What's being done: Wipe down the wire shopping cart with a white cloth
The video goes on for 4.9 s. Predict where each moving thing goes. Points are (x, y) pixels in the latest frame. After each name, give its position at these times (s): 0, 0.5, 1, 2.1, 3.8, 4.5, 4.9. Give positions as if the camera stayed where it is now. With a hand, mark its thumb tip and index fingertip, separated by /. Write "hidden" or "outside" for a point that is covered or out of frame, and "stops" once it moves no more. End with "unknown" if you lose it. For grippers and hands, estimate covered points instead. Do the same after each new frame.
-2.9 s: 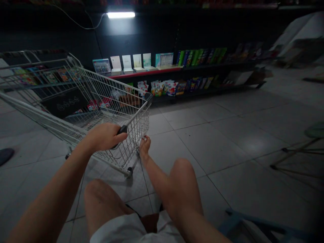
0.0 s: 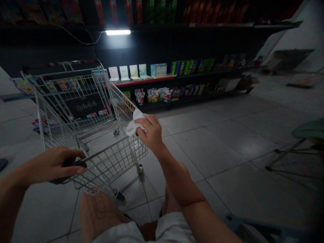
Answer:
wire shopping cart: (90, 128) (94, 121) (96, 119) (103, 117) (104, 118) (101, 119) (100, 120)
white cloth: (135, 123) (127, 123) (127, 122) (142, 140) hidden (157, 136) (130, 110)
left hand: (86, 167)/(85, 161) (130, 132)/(122, 139) (125, 135)/(114, 143) (143, 124)/(137, 134) (141, 116)/(141, 130) (143, 139)/(136, 138) (142, 144)/(136, 143)
right hand: (135, 128)/(130, 126) (130, 121)/(126, 122) (125, 114)/(128, 117) (143, 143)/(140, 139) unknown

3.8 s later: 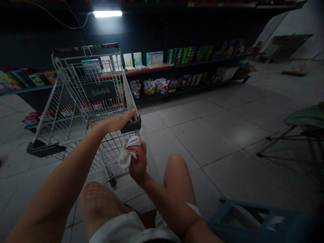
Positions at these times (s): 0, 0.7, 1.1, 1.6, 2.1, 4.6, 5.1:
wire shopping cart: (94, 113) (91, 115) (89, 116) (86, 118) (94, 123) hidden (132, 108)
white cloth: hidden (153, 131) (123, 104) (122, 107) (118, 120) (127, 143) (122, 144)
left hand: (135, 110)/(136, 125) (138, 135)/(131, 133) (137, 140)/(131, 139) (128, 153)/(122, 153) (102, 185)/(99, 186) unknown

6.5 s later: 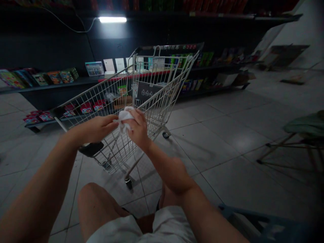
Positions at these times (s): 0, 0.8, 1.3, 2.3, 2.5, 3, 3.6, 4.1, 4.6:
wire shopping cart: (133, 107) (133, 108) (133, 107) (130, 108) (129, 109) (126, 109) (121, 110) (120, 113) (121, 113)
white cloth: (126, 118) (135, 126) (150, 121) (142, 140) (141, 144) (128, 125) (106, 124) (118, 111) (156, 87)
left hand: (118, 126)/(119, 126) (118, 127)/(118, 127) (110, 126)/(108, 128) (100, 131)/(95, 133) (102, 131)/(96, 134) (99, 134)/(96, 136) (92, 140)/(87, 142) (92, 138)/(82, 144) (80, 135)/(74, 143)
right hand: (133, 120)/(127, 119) (135, 134)/(132, 131) (148, 128)/(147, 123) unknown

